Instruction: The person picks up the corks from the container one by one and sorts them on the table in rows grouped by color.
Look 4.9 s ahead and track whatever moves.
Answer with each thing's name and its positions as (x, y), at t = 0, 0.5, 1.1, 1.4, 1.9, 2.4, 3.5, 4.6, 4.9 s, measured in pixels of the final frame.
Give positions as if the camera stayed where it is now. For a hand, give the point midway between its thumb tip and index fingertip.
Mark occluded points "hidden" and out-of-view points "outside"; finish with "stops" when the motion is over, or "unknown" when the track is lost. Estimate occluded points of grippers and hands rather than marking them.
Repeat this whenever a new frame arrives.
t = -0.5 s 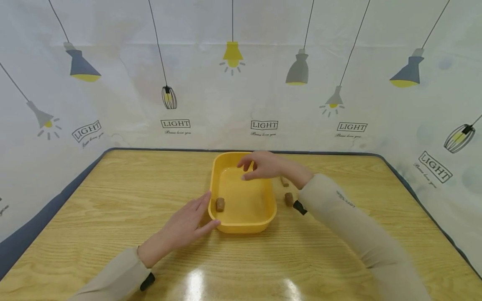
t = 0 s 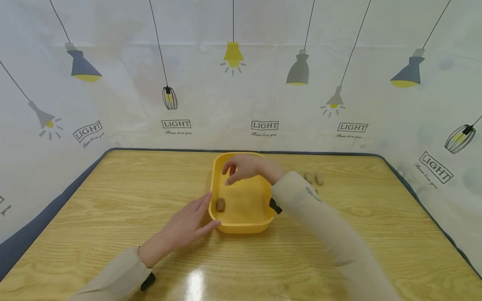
brown cork: (221, 204) (221, 204) (221, 204) (220, 204) (220, 204) (224, 199) (242, 184) (269, 188) (282, 190)
right hand: (227, 178) (224, 187) (223, 200) (223, 202) (223, 203) (226, 199) (244, 184) (269, 189) (279, 189)

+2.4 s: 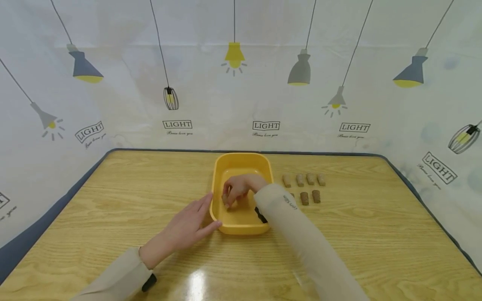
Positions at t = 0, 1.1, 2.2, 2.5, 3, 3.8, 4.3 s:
brown cork: (225, 200) (243, 184) (271, 189) (283, 191) (311, 196) (327, 198) (327, 195)
right hand: (227, 200) (245, 185) (270, 190) (281, 190) (308, 195) (323, 195) (324, 192)

